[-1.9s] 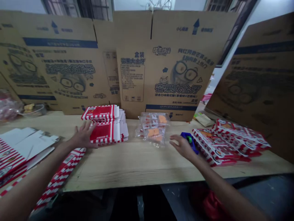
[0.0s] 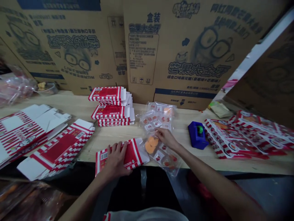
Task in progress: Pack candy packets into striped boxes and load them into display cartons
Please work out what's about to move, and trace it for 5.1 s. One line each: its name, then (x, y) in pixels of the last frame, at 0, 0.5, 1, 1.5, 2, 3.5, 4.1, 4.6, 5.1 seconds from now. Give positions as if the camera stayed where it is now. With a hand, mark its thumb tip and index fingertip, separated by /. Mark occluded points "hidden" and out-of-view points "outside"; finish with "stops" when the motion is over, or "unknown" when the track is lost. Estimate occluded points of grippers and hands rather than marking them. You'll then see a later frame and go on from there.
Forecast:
red-and-white striped candy box: (120, 157) (123, 160) (138, 161) (157, 196) (157, 207) (154, 207) (165, 201) (163, 196) (165, 212)
clear candy packet: (162, 153) (155, 153) hidden hidden hidden hidden hidden hidden hidden
left hand: (128, 169)/(126, 143) (133, 174)/(132, 145) (151, 171)/(139, 145) (148, 181)/(140, 155) (148, 172)/(141, 177) (144, 171)/(148, 169) (151, 173)/(149, 175) (150, 172)/(147, 172) (155, 171)/(153, 175)
right hand: (155, 134)/(154, 133) (166, 141)/(165, 137) (163, 164)/(171, 160) (169, 167)/(168, 157) (164, 173)/(167, 174) (160, 169)/(163, 170) (201, 147)/(199, 147) unknown

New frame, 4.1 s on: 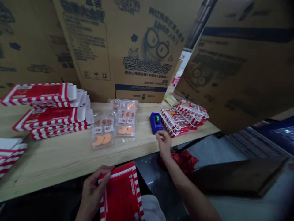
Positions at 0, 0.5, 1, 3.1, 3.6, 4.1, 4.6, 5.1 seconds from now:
red-and-white striped candy box: (121, 195) (119, 190) (122, 202) hidden (195, 112) hidden hidden hidden
flat unfolded striped box: outside outside outside hidden hidden (29, 196) (26, 190) outside

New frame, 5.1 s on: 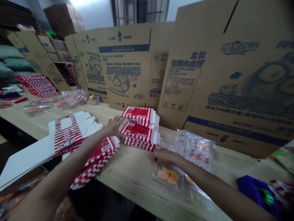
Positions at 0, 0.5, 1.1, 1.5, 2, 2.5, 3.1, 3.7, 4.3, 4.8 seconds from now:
red-and-white striped candy box: (138, 114) (141, 111) (135, 182) (141, 189) (152, 200) outside outside outside outside outside
clear candy packet: hidden hidden (190, 199) (183, 210) (186, 216) hidden hidden hidden hidden hidden
left hand: (125, 137)/(125, 119) (140, 123)/(143, 106) (135, 205)/(143, 167) (143, 217)/(153, 177) outside/(162, 185) outside/(160, 191) outside outside outside outside

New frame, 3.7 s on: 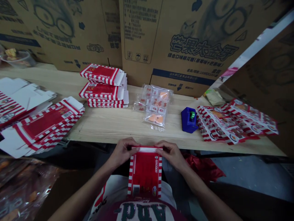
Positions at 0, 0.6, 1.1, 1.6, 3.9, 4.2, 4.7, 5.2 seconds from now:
red-and-white striped candy box: (145, 173) (148, 171) (150, 163) (149, 162) (222, 114) (225, 121) stops
red-and-white striped candy box: (103, 73) (103, 73) (103, 73) (103, 73) (105, 69) (103, 85) (110, 133) (116, 131)
clear candy packet: (156, 112) (156, 112) (156, 112) (156, 112) (156, 112) (157, 114) (152, 119) (146, 125)
left hand: (141, 147)/(141, 149) (143, 149)/(144, 149) (148, 146)/(146, 148) (147, 146)/(146, 147) (114, 75)/(113, 62) (113, 97)/(115, 76) (117, 144)/(120, 121) (125, 140)/(125, 117)
right hand: (158, 148)/(156, 148) (159, 151)/(157, 152) (198, 120)/(196, 125) unknown

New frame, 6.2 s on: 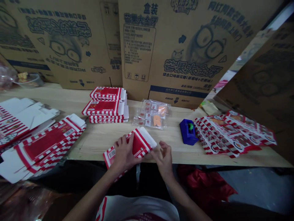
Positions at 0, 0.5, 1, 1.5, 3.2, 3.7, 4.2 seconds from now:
red-and-white striped candy box: (129, 151) (146, 180) (143, 189) (140, 188) (147, 182) (147, 185) (151, 192)
left hand: (142, 158)/(134, 135) (143, 167)/(139, 151) (137, 161)/(135, 156) (132, 161)/(132, 160) (143, 160)/(141, 161) (142, 159)/(140, 159) (151, 160)/(148, 161)
right hand: (148, 152)/(156, 146) (159, 162)/(160, 153) (152, 162)/(152, 158) (149, 159)/(149, 158) (194, 133)/(194, 136) (194, 144)/(194, 147) (156, 165)/(159, 164)

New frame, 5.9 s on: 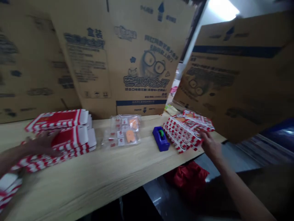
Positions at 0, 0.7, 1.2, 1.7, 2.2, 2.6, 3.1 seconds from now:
red-and-white striped candy box: hidden (51, 211) (60, 206) (59, 203) (79, 197) (85, 199) (89, 196)
clear candy packet: (123, 138) (123, 138) (115, 129) (123, 142) (134, 161) (135, 171) (131, 167)
right hand: (205, 139)/(199, 132) (132, 138)/(135, 140) (124, 129)/(124, 131) unknown

